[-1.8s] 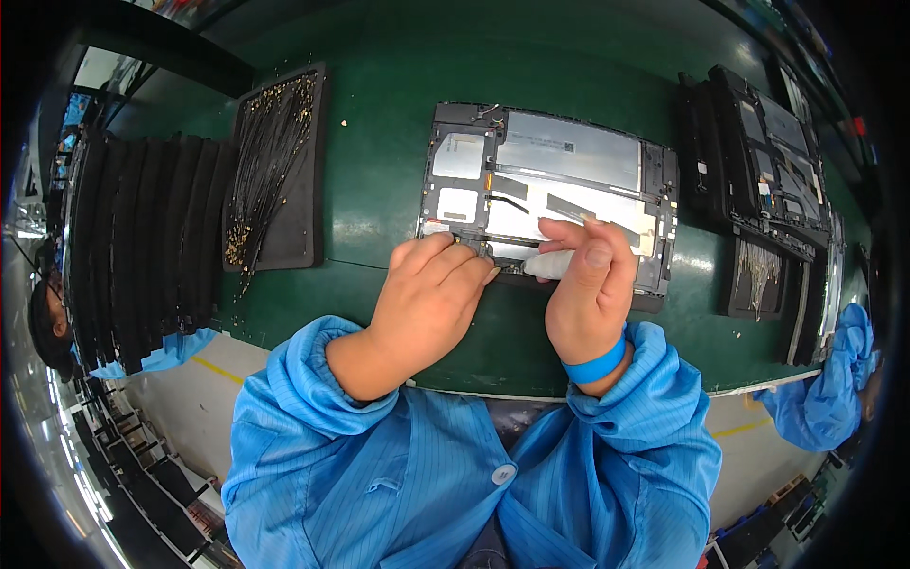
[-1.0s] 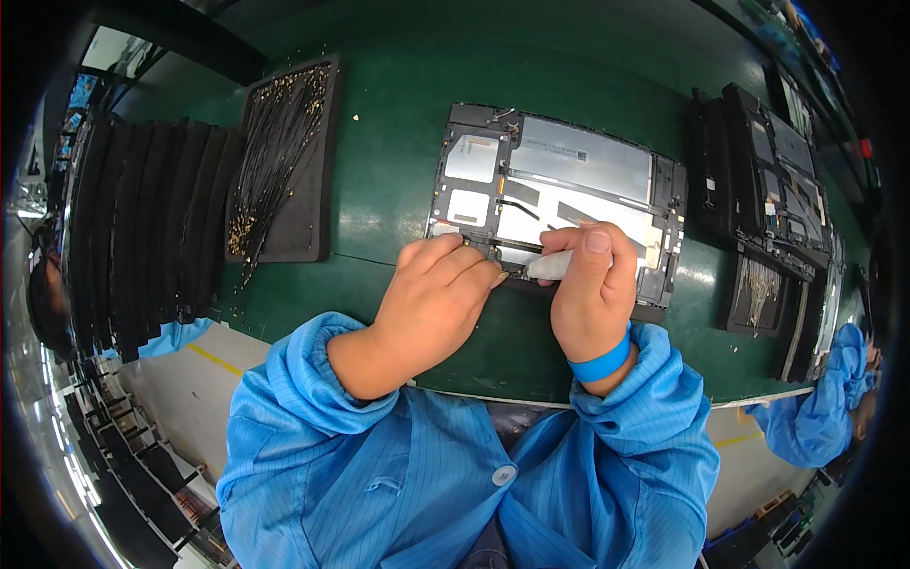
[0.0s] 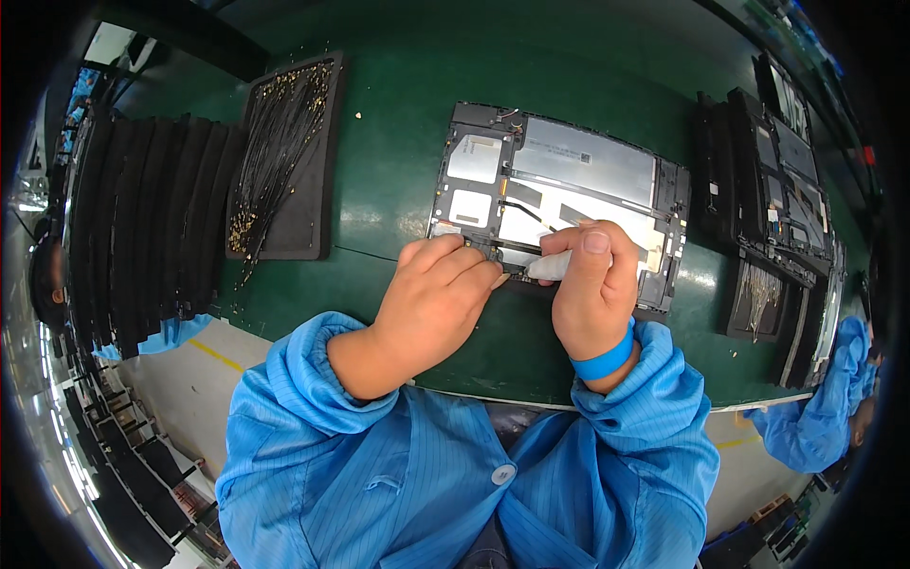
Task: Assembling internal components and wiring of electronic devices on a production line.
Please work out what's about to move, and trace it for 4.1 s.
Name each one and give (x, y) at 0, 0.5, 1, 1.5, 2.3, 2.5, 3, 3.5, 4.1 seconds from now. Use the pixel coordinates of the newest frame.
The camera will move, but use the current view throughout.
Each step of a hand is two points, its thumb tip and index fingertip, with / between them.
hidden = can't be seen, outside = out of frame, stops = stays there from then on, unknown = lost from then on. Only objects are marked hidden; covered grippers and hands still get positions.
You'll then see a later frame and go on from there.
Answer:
white-wrapped pressing tool: (550, 266) (532, 283) (557, 253) (547, 259) (695, 370) (711, 384) (721, 386) (701, 358) (652, 303)
thin black antenna cable: (381, 257) (380, 257) (398, 233) (461, 296) (550, 192) stops
thin grey antenna cable: hidden hidden hidden hidden hidden (745, 313) (754, 327) (578, 426) (522, 283)
left hand: (491, 284)/(498, 271) (486, 286)/(493, 267) (419, 240)/(426, 240) (477, 319)/(477, 303) (432, 273)/(455, 285) (443, 276)/(456, 286) (460, 290)/(465, 292) (559, 424)/(587, 408) (570, 298)/(581, 285)
right hand: (581, 243)/(578, 228) (507, 266)/(518, 255) (587, 202)/(572, 194) (564, 190)/(550, 175) (756, 340)/(753, 338) (745, 335)/(733, 336) (754, 346)/(739, 343) (593, 440)/(593, 437) (702, 288)/(687, 260)

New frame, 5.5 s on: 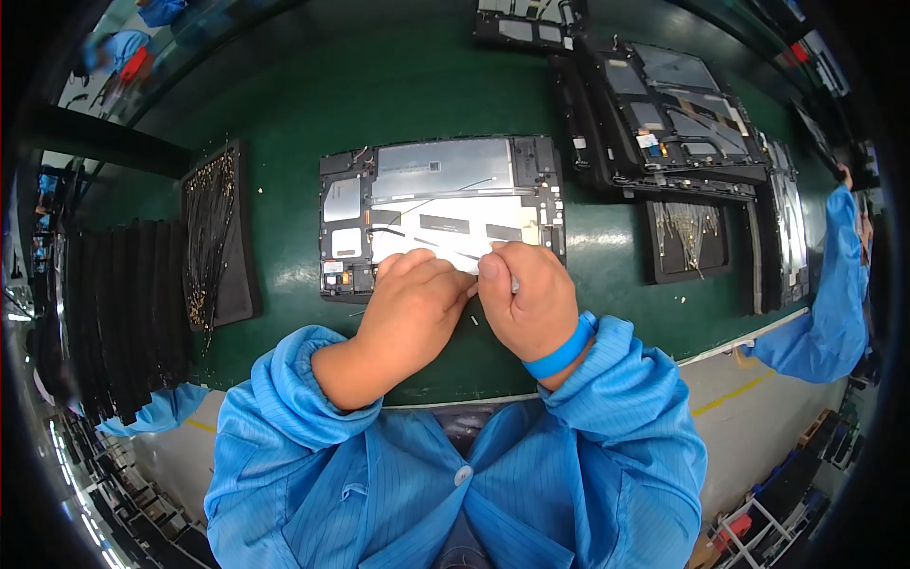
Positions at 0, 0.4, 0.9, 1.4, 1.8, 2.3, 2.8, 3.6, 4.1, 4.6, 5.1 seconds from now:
white-wrapped pressing tool: (509, 280) (531, 264) (528, 273) (501, 274) (584, 282) (457, 278) hidden hidden hidden (458, 345) (454, 341)
open tablet chassis on foam pad: (442, 215) (442, 215) (442, 215) (442, 215) (447, 214) (368, 157) (257, 83) (210, 86) stops
open tablet chassis on foam pad: (529, 21) (529, 21) (529, 21) (529, 21) (529, 21) (529, 21) (529, 21) (388, 14) (430, 245) stops
thin grey antenna cable: (472, 286) (410, 291) (411, 295) (411, 290) hidden hidden hidden hidden hidden hidden hidden
left hand: (463, 294)/(468, 285) (467, 288)/(469, 279) (468, 291)/(470, 283) (464, 292)/(469, 284) (323, 219)/(310, 208) (254, 197)/(302, 181) (238, 90)/(262, 90) (330, 55)/(349, 53) (334, 208)/(332, 230) (214, 226)/(216, 232) (275, 291)/(255, 284)
right hand: (485, 260)/(493, 258) (563, 227)/(547, 225) (556, 245)/(550, 230) (505, 254)/(510, 248) (590, 221)/(582, 212) (428, 181)/(419, 223) (525, 299)/(534, 274) (535, 314)/(544, 300) (555, 257)/(563, 244) (443, 348)/(445, 323) (359, 279)/(371, 270)

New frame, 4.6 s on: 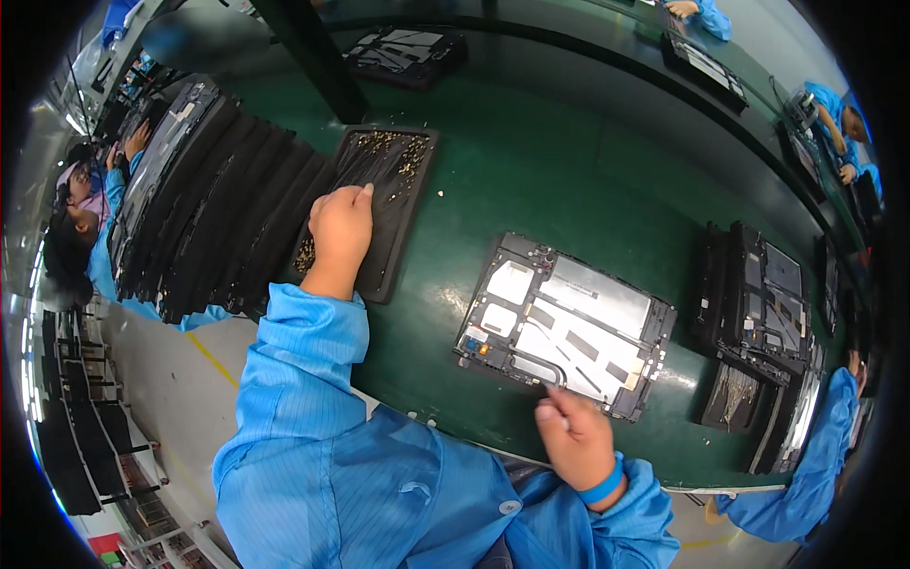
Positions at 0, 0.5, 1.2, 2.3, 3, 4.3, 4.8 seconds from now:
white-wrapped pressing tool: (560, 414) (561, 409) (562, 403) (542, 373) (556, 364) hidden (609, 480)
thin black antenna cable: hidden (461, 303) (429, 341) (430, 340) (480, 376) (551, 291) (551, 291)
thin grey antenna cable: hidden hidden hidden hidden hidden (743, 402) (544, 444)
left hand: (370, 191)/(363, 196) (453, 302)/(450, 290) (501, 379)/(509, 367) (465, 365)/(461, 364) (489, 385)/(493, 396) (477, 366)/(484, 384) (553, 470)/(577, 454)
right hand: (548, 412)/(556, 392) (556, 340)/(540, 329) (588, 365)/(580, 345) (548, 360)/(558, 346) (594, 337)/(586, 317) (750, 408)/(747, 411) (579, 480)/(581, 476)

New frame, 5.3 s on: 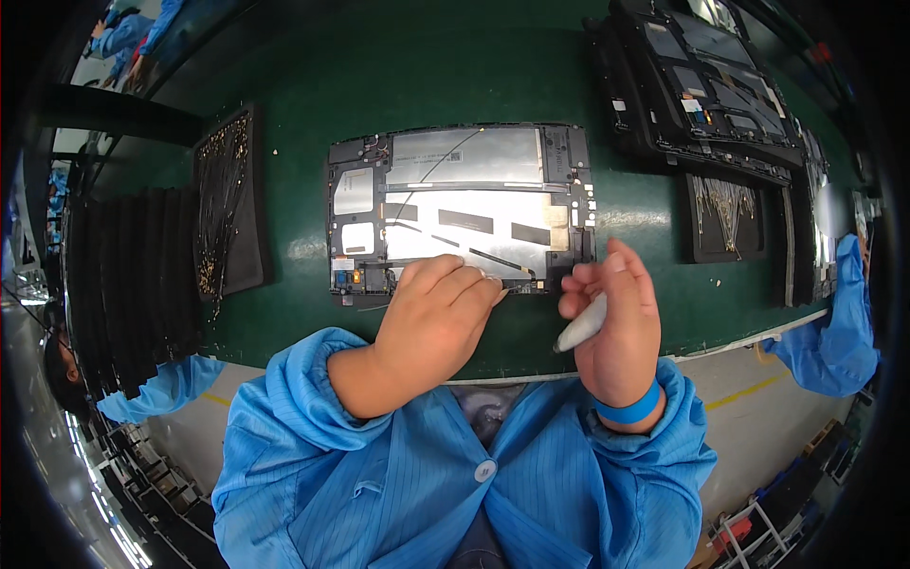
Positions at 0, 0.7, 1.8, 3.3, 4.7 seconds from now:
white-wrapped pressing tool: (583, 326) (554, 285) (622, 328) hidden hidden
open tablet chassis on foam pad: (461, 211) (461, 211) (474, 214) (233, 59) (233, 59)
open tablet chassis on foam pad: (718, 14) (718, 14) (718, 14) (718, 14) outside
left hand: (488, 304)/(497, 287) (491, 300)/(498, 288) (336, 249)/(337, 241) (426, 23)/(432, 50) outside
right hand: (610, 260)/(591, 246) (588, 277)/(593, 241) (607, 241)/(594, 248) (650, 314)/(660, 311) (637, 333)/(649, 326)

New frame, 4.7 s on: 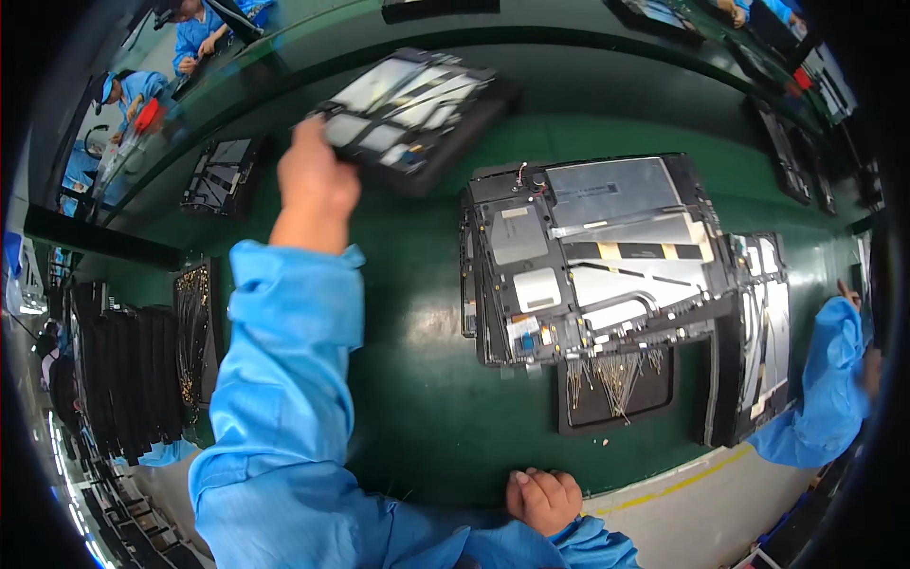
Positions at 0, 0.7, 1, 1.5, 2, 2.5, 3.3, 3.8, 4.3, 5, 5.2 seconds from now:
white-wrapped pressing tool: hidden (503, 479) (364, 484) (343, 472) (348, 495) (362, 481) (334, 456) (335, 455) (336, 454) (341, 441) (343, 436)
open tablet chassis on foam pad: (412, 114) (371, 395) (377, 382) stops
thin black antenna cable: hidden hidden hidden hidden (240, 450) (257, 457) (257, 439) (257, 438) (259, 438) (273, 440) (269, 443)
left hand: (316, 120)/(327, 115) (274, 329)/(274, 315) (201, 313)/(196, 310) (185, 326)/(189, 325) (305, 467)/(288, 438) (317, 473)/(318, 460) (324, 456)/(327, 438) (324, 456)/(327, 438) (327, 453)/(329, 438) (278, 419)/(291, 426) (277, 429)/(291, 420)
right hand: (519, 479)/(522, 478) (487, 471)/(496, 460) (346, 488)/(350, 458) (324, 472)/(330, 449) (317, 455)/(324, 441) (333, 471)/(342, 452) (342, 459)/(352, 430) (349, 460)/(354, 429) (349, 457)/(355, 427) (342, 421)/(354, 399) (342, 415)/(353, 389)

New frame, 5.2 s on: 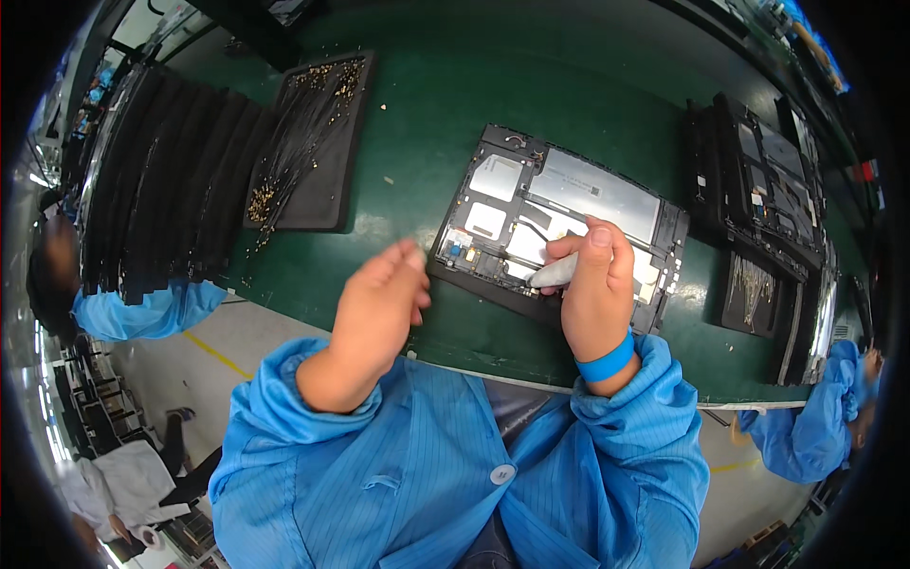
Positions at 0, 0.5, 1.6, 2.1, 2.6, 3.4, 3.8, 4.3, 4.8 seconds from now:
white-wrapped pressing tool: (555, 272) (525, 246) hidden (715, 406) (630, 403) (645, 330) stops
thin black antenna cable: (424, 273) (482, 281) (577, 204) stops
thin grey antenna cable: hidden hidden (755, 300) (743, 322) (582, 319) (584, 317) stops
left hand: (426, 261)/(434, 259) (479, 305)/(476, 327) (432, 265)/(459, 299) (511, 362)/(526, 332) (568, 406)/(598, 393) (568, 325)/(585, 311) stops
right hand: (596, 233)/(580, 220) (523, 233)/(517, 219) (750, 311)/(742, 316) (736, 363)/(725, 361) (608, 413)/(590, 414) (673, 338)/(681, 308) (664, 342)/(674, 312) (663, 346)/(674, 313) (656, 332)/(662, 310)

